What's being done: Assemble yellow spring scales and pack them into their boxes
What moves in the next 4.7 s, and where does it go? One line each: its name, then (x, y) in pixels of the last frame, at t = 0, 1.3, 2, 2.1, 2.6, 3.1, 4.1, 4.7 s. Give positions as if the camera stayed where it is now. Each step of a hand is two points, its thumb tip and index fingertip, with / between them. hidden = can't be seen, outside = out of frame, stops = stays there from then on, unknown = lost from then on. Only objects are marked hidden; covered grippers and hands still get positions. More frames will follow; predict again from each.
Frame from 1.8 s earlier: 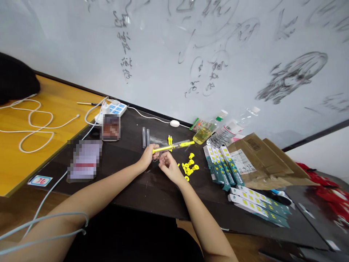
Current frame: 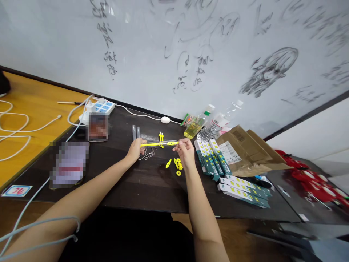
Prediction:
yellow spring scale body with clear tube: (160, 144) (162, 145) (163, 146) (163, 146) (145, 164) (140, 168) (139, 166) (141, 165)
yellow flanged end cap: hidden hidden hidden hidden hidden hidden (172, 148) (162, 150)
left hand: (143, 139)/(140, 147) (143, 138)/(141, 148) (149, 140)/(146, 151) (151, 141)/(149, 153) (162, 159)/(161, 153) (158, 158)/(156, 162) (156, 156)/(155, 159) (157, 154)/(156, 158)
right hand: (179, 142)/(181, 143) (182, 144)/(183, 143) (182, 145)/(182, 145) (182, 144)/(183, 144) (163, 157)/(164, 156) (159, 157)/(161, 157) (173, 150)/(174, 148) (161, 153)/(161, 148)

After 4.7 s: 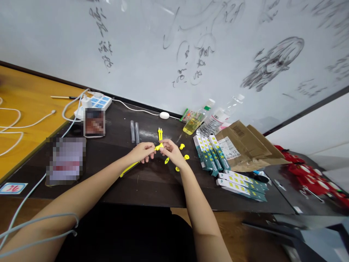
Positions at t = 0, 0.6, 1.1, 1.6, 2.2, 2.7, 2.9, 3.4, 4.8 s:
yellow spring scale body with clear tube: (140, 161) (135, 151) (139, 147) (160, 138) (155, 137) (160, 142) (160, 142) (159, 141) (150, 138)
yellow flanged end cap: (160, 146) (147, 157) (135, 167) (159, 156) (185, 144) (180, 142) (177, 142) (180, 140) (166, 137)
left hand: (155, 150)/(155, 154) (141, 134)/(143, 135) (142, 128)/(147, 129) (155, 143)/(161, 140) (133, 126)/(147, 139) (140, 130)/(150, 142) (139, 130)/(150, 142) (139, 129)/(149, 141) (135, 129)/(142, 136)
right hand: (160, 149)/(160, 144) (155, 152)/(157, 151) (134, 171)/(131, 164) (151, 154)/(152, 147) (189, 140)/(191, 139) (184, 138)/(186, 140) (181, 138)/(184, 140) (180, 140)/(181, 137) (180, 154)/(179, 153)

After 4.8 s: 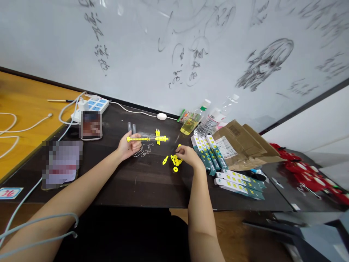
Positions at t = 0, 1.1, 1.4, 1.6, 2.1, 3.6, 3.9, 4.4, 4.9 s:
yellow flanged end cap: (163, 138) (163, 138) (164, 139) (165, 141) (166, 144) stops
small yellow adjusting nut: hidden (176, 161) (177, 143) (173, 143) stops
right hand: (178, 154)/(177, 153) (178, 161)/(177, 160) (176, 144)/(177, 144) (172, 144)/(174, 142) (170, 146)/(172, 143) (171, 141)/(172, 144) (172, 141)/(172, 143) (172, 141)/(172, 146) (172, 141)/(172, 147)

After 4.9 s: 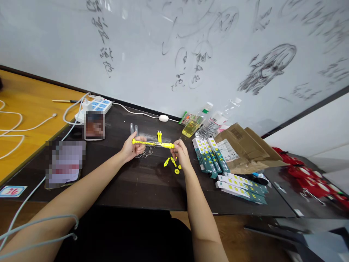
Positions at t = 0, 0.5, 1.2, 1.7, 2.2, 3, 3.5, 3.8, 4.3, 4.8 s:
yellow spring scale body with clear tube: (153, 144) (153, 144) (153, 144) (154, 142) (157, 143) (158, 140) (164, 139) (167, 140) (165, 140) (165, 141)
yellow flanged end cap: (170, 146) (171, 148) (170, 146) (171, 145) (173, 145) (174, 142) (180, 142) stops
left hand: (138, 132)/(145, 142) (138, 132)/(145, 143) (138, 130)/(146, 141) (140, 133)/(149, 139) (146, 138)/(151, 139) (144, 133)/(148, 137) (147, 134)/(144, 136) (148, 138)/(147, 138) stops
right hand: (174, 143)/(174, 149) (174, 143)/(175, 153) (175, 143)/(174, 149) (175, 144)/(176, 144) (177, 143)/(177, 144) (178, 143)/(179, 142) (184, 140)/(181, 141) (188, 138)/(187, 144) (186, 139)/(186, 144) (184, 141)/(184, 140)

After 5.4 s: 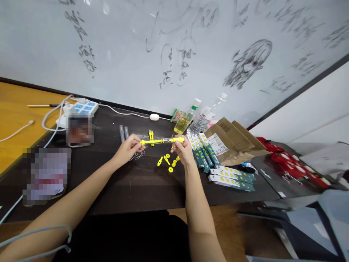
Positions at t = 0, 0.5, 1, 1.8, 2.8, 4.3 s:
yellow spring scale body with clear tube: (162, 140) (161, 141) (152, 150) (148, 152) (149, 151) (124, 133)
yellow flanged end cap: (179, 139) (178, 140) (165, 146) (162, 149) (161, 148) (129, 120)
small yellow adjusting nut: (183, 140) hidden hidden (165, 149) (163, 147) (130, 118)
left hand: (143, 144)/(140, 144) (138, 145)/(140, 146) (148, 156)/(148, 144) (148, 154)/(151, 151) (147, 152)/(149, 151) (125, 134)/(127, 129)
right hand: (176, 142)/(176, 138) (182, 138)/(175, 138) (169, 142)/(171, 144) (163, 151)/(162, 148) (164, 147)/(164, 147) (132, 157)/(131, 155)

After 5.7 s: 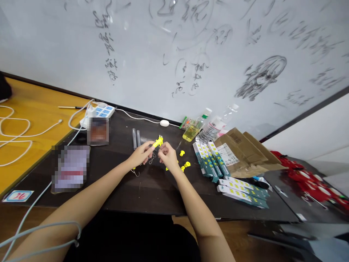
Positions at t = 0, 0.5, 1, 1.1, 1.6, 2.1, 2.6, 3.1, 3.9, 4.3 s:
yellow spring scale body with clear tube: (148, 152) (150, 153) (149, 153) (149, 154) (150, 154) (149, 156) (149, 162) (149, 158) (149, 154) (148, 158)
metal wire hook: (159, 149) (159, 149) (158, 149) (159, 149) (157, 151) (159, 151) (165, 148) (170, 144) (155, 152) (160, 149)
left hand: (154, 148)/(156, 143) (155, 150)/(157, 143) (155, 151)/(156, 144) (155, 150)/(157, 145) (155, 153)/(155, 146) (155, 153)/(157, 147) (158, 147)/(161, 150) (154, 142)/(160, 145) (154, 153)/(151, 154) (157, 152)/(157, 145)
right hand: (159, 151)/(160, 150) (160, 150)/(158, 150) (160, 150)/(158, 151) (160, 150)/(159, 151) (158, 152)/(158, 151) (159, 151)/(159, 152) (162, 150)/(163, 151) (166, 146)/(167, 149) (156, 155)/(158, 158) (162, 151)/(160, 149)

